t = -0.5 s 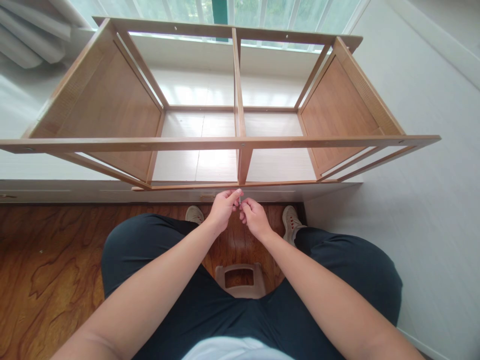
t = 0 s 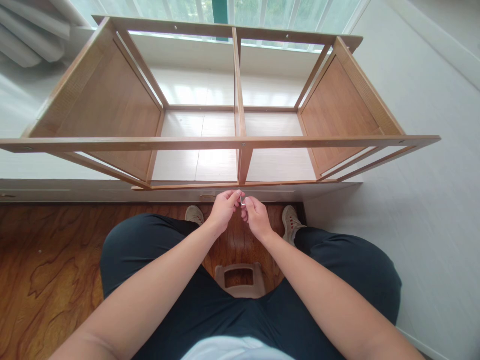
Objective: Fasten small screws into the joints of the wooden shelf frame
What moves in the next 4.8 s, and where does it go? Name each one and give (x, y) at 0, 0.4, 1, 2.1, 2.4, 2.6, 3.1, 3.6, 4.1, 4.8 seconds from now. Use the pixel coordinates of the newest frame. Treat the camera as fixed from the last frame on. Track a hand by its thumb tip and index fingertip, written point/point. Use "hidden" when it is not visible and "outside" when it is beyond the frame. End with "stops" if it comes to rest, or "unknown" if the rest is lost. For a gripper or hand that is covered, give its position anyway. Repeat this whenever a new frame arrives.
right hand: (247, 198)/(243, 209) (240, 203)/(241, 211) (237, 208)/(235, 216) (241, 203)/(240, 210) (240, 203)/(240, 210) (241, 202)/(240, 210) (241, 199)/(239, 209) (239, 200)/(240, 209) (241, 203)/(241, 212) (237, 204)/(237, 212)

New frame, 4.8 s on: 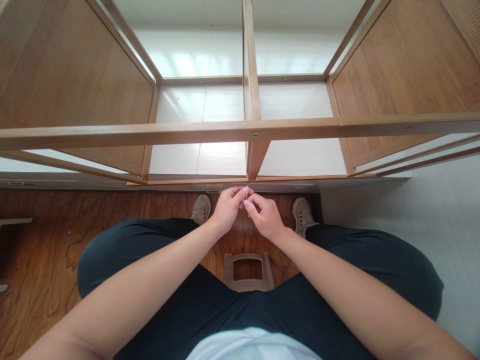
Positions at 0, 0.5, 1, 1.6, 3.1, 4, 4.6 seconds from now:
right hand: (246, 203)/(245, 212) (247, 203)/(247, 210) (251, 203)/(250, 209) (257, 200)/(256, 208) (252, 203)/(253, 209) stops

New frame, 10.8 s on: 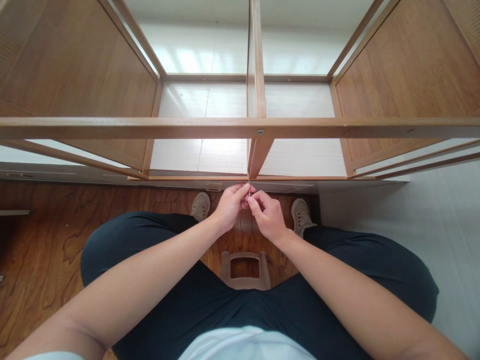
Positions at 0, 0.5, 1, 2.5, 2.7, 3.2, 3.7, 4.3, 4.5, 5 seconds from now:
wooden shelf frame: (257, 78) (257, 78) (257, 78) (257, 78) (257, 78) (257, 78) (257, 78) (257, 78) (257, 78) (261, 66)
small metal hex key: (250, 193) (250, 195) (249, 194) (249, 193) (249, 193) (249, 191) (249, 193) (250, 195) (257, 193) (279, 200)
left hand: (252, 185)/(253, 193) (253, 184)/(253, 193) (253, 184)/(253, 192) (252, 184)/(255, 192) (252, 183)/(254, 192) (252, 183)/(254, 192) (252, 182)/(257, 190) (255, 185)/(257, 197) (261, 190)/(263, 200) (250, 185)/(241, 179)
right hand: (249, 200)/(249, 208) (252, 198)/(250, 208) (252, 196)/(249, 207) (245, 199)/(256, 212) (246, 200)/(258, 211) (248, 198)/(251, 212) (250, 195)/(247, 211) (247, 200)/(246, 217) (249, 203)/(249, 219) (271, 210)/(270, 229)

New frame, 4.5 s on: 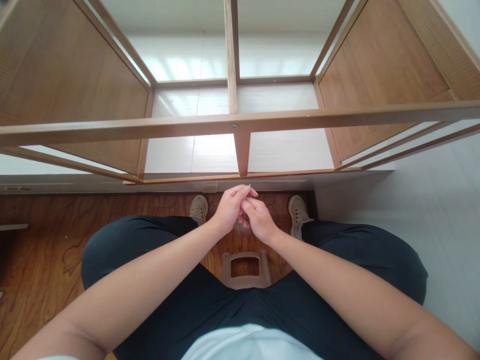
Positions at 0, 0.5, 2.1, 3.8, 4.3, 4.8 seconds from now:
wooden shelf frame: (234, 78) (237, 71) hidden (153, 72) stops
small metal hex key: (248, 190) (269, 194) (276, 213) (261, 171) hidden hidden
left hand: (252, 186)/(255, 197) (240, 183)/(232, 178) unknown
right hand: (241, 200)/(242, 216) (261, 205)/(262, 223) (278, 230)/(274, 231) unknown

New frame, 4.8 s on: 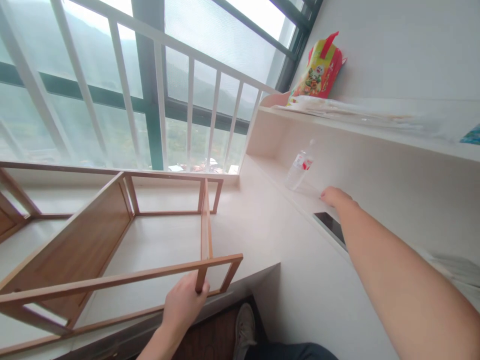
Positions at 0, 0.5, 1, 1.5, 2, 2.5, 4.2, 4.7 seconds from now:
small metal screw: hidden hidden hidden (247, 346) (213, 315) (208, 306) hidden (214, 305)
left hand: (201, 281)/(201, 285) (201, 285)/(202, 290) (203, 291)/(199, 293) (184, 320)/(188, 294) (192, 314)/(199, 300) (195, 309)/(202, 304) (215, 316)/(217, 313) (214, 306)/(213, 309)

